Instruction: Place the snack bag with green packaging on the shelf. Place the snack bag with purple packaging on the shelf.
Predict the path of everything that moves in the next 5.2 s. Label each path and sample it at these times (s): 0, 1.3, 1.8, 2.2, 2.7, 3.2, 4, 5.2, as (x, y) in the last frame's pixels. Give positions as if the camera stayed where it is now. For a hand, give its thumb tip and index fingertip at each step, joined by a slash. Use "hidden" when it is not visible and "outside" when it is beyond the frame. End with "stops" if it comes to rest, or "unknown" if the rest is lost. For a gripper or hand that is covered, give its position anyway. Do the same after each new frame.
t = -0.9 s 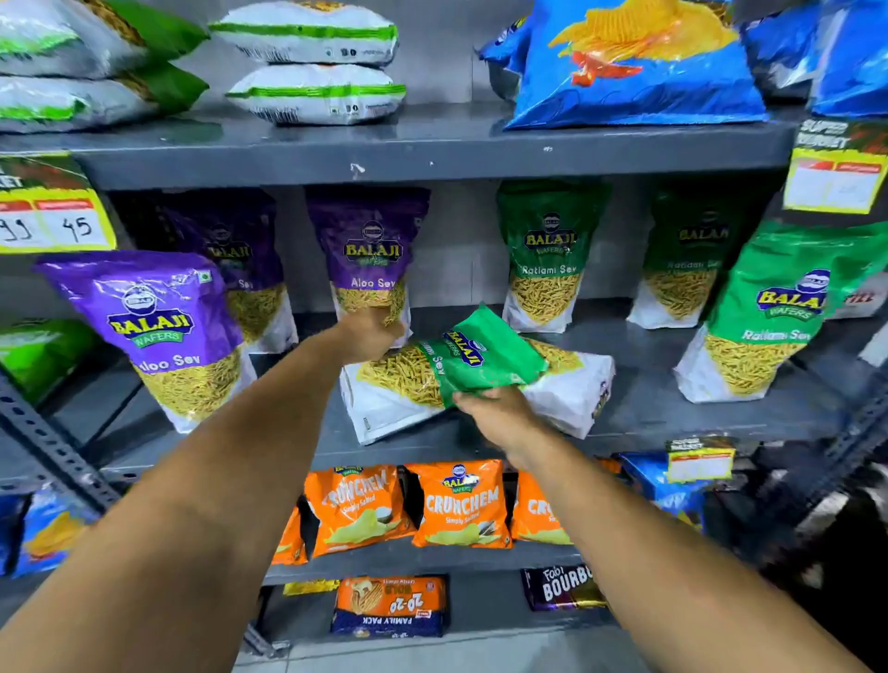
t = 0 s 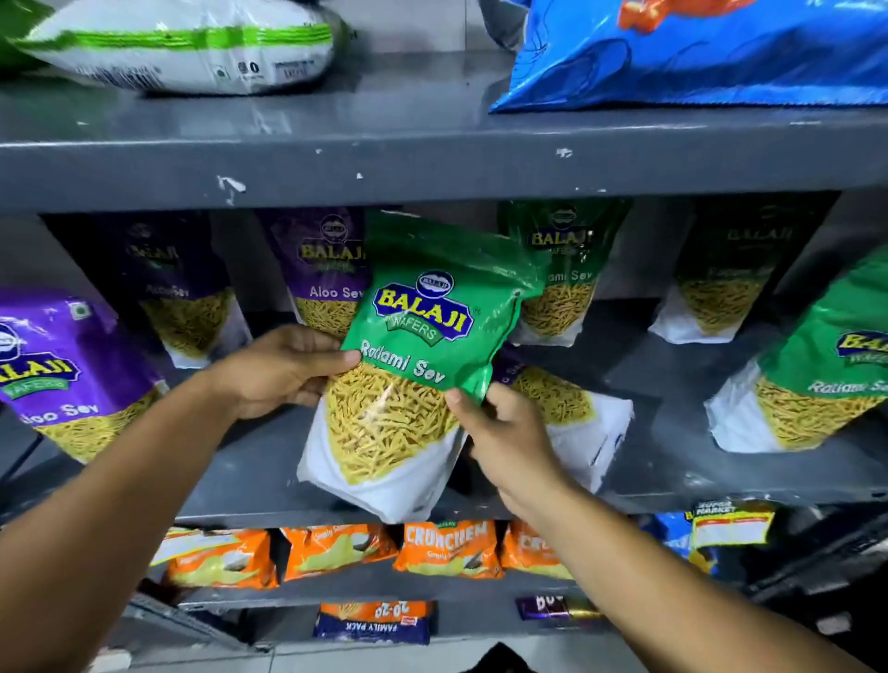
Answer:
green Balaji Ratlami Sev snack bag: (409, 364) (655, 311) (664, 313) stops
purple Balaji Aloo Sev snack bag: (558, 409) (558, 409) (558, 409) (558, 409) (528, 417) (451, 426) (316, 340) (323, 364)
left hand: (367, 360)/(373, 370) (627, 344)/(619, 325) (559, 342)/(548, 328) (514, 443)/(519, 457) (486, 450)/(483, 450) (407, 464)/(416, 463) (269, 392)/(275, 384) (279, 439)/(298, 423)
right hand: (457, 382)/(455, 398) (684, 321)/(682, 301) (684, 376)/(683, 358) (610, 394)/(599, 406) (582, 403)/(584, 419) (522, 440)/(515, 444) (404, 394)/(395, 394) (393, 416)/(378, 412)

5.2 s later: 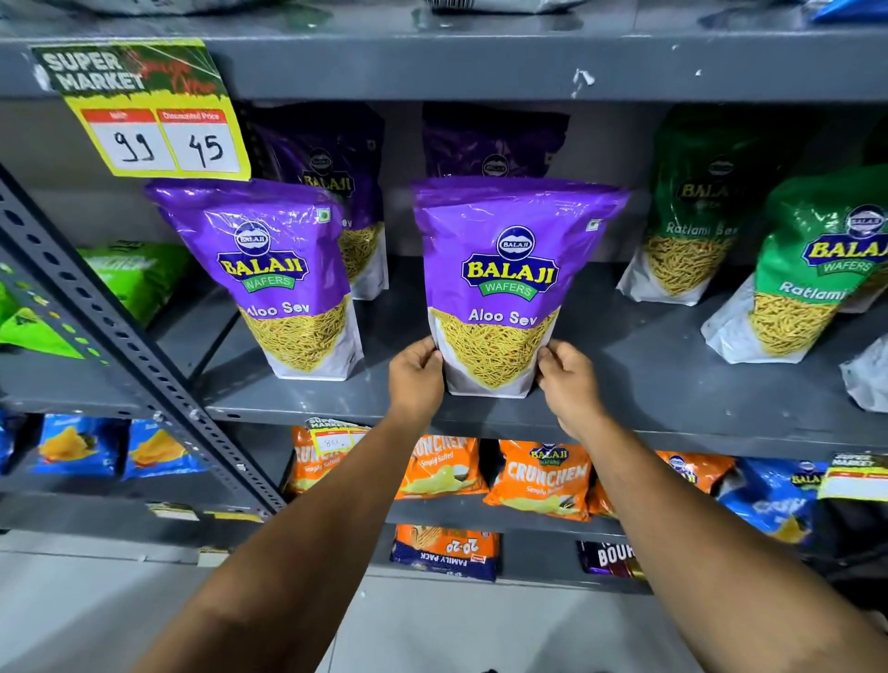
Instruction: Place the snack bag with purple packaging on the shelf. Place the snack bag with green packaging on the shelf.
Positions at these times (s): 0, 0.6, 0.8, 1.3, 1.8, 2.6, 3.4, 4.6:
green Balaji Ratlami Sev snack bag: (819, 271) (819, 271) (819, 271) (812, 266) (799, 270) (724, 282) (744, 311) (744, 303)
left hand: (435, 357)/(460, 341) (426, 371)/(425, 352) (550, 417)/(551, 404) (773, 312)/(749, 296) (766, 322)/(758, 306) (682, 359)/(682, 322) (658, 395)/(676, 364) (661, 400)/(661, 361)
right hand: (536, 347)/(524, 342) (564, 347)/(562, 333) (700, 348)/(708, 337) (830, 306)/(818, 299) (858, 291)/(822, 297) (777, 316)/(752, 315) (802, 352)/(766, 350) (811, 357)/(796, 344)

